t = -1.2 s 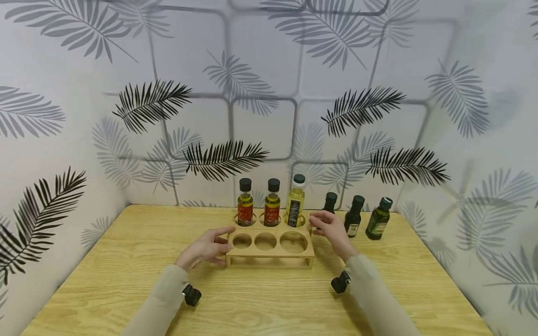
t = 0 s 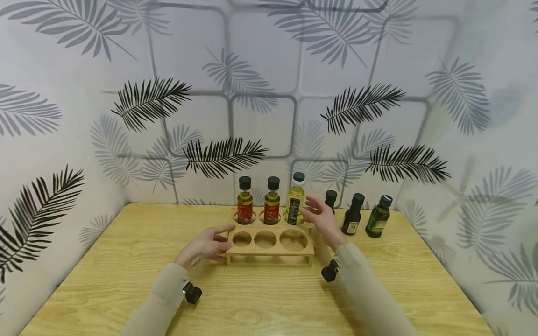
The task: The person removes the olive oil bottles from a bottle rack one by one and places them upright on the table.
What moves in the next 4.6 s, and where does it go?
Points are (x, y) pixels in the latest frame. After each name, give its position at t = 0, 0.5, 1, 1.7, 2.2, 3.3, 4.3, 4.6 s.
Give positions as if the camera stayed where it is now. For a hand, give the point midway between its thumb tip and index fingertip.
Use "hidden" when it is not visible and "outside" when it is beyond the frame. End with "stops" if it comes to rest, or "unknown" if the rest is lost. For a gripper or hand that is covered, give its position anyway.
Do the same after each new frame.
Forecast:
yellow olive oil bottle with black label: (295, 200) (294, 198) (295, 198) (296, 198) (300, 196) (316, 195) (330, 210) (331, 213)
right hand: (302, 200) (298, 195) (298, 194) (296, 193) (302, 188) (321, 187) (335, 201) (335, 204)

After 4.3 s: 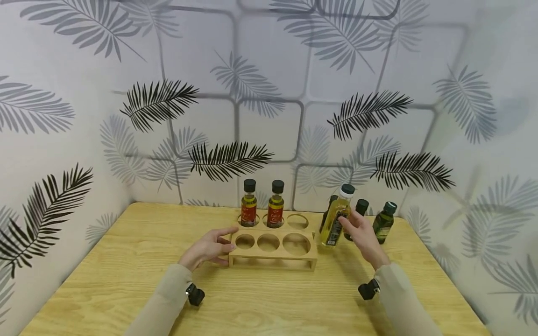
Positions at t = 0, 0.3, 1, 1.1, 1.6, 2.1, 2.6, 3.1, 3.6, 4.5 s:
right hand: (340, 207) (340, 210) (337, 214) (337, 214) (339, 216) (344, 213) (350, 210) (340, 213) (318, 218) (287, 220)

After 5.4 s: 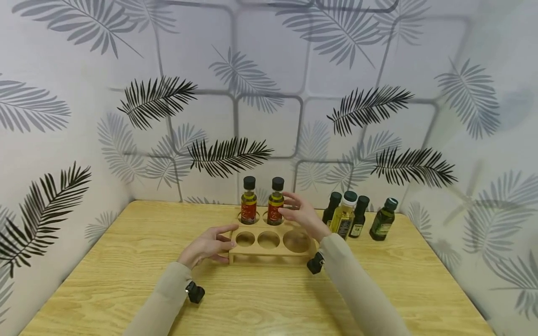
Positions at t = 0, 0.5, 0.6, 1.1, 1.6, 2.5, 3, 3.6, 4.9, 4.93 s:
olive oil bottle with red label: (276, 203) (276, 203) (275, 203) (276, 203) (277, 203) (282, 198) (289, 198) (301, 204) (330, 212) (331, 212)
right hand: (282, 198) (279, 196) (278, 196) (276, 196) (278, 196) (284, 188) (291, 187) (299, 192) (327, 199) (328, 199)

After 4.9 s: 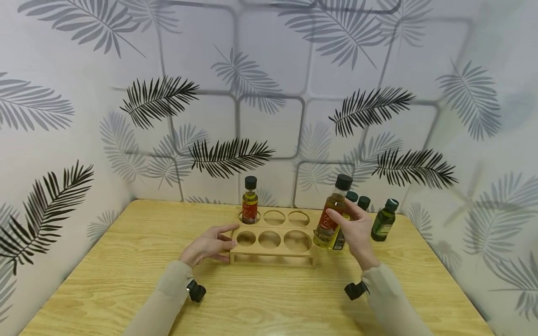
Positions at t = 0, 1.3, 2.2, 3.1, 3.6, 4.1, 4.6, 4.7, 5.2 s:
olive oil bottle with red label: (332, 213) (364, 221) (371, 223) (365, 228) stops
right hand: (329, 200) (359, 207) (371, 208) (363, 215) (367, 215) (366, 216) (372, 216) stops

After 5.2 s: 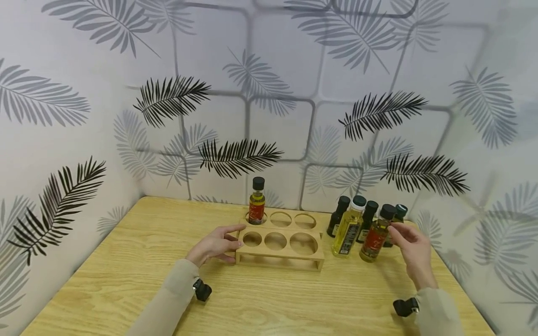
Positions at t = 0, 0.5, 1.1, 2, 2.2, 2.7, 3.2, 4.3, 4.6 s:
right hand: (380, 221) (376, 221) (356, 220) (319, 220) (311, 219) (294, 218) (282, 216) (264, 201) (261, 197)

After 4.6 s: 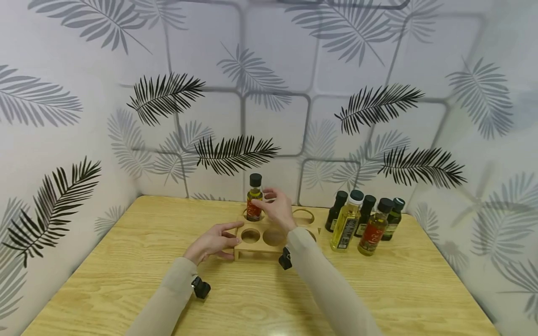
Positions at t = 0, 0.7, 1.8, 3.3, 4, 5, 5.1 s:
olive oil bottle with red label: (255, 199) (254, 199) (260, 194) (290, 201) (304, 203) (340, 208) (344, 209)
right hand: (259, 194) (254, 192) (259, 184) (290, 187) (302, 191) (339, 195) (341, 195)

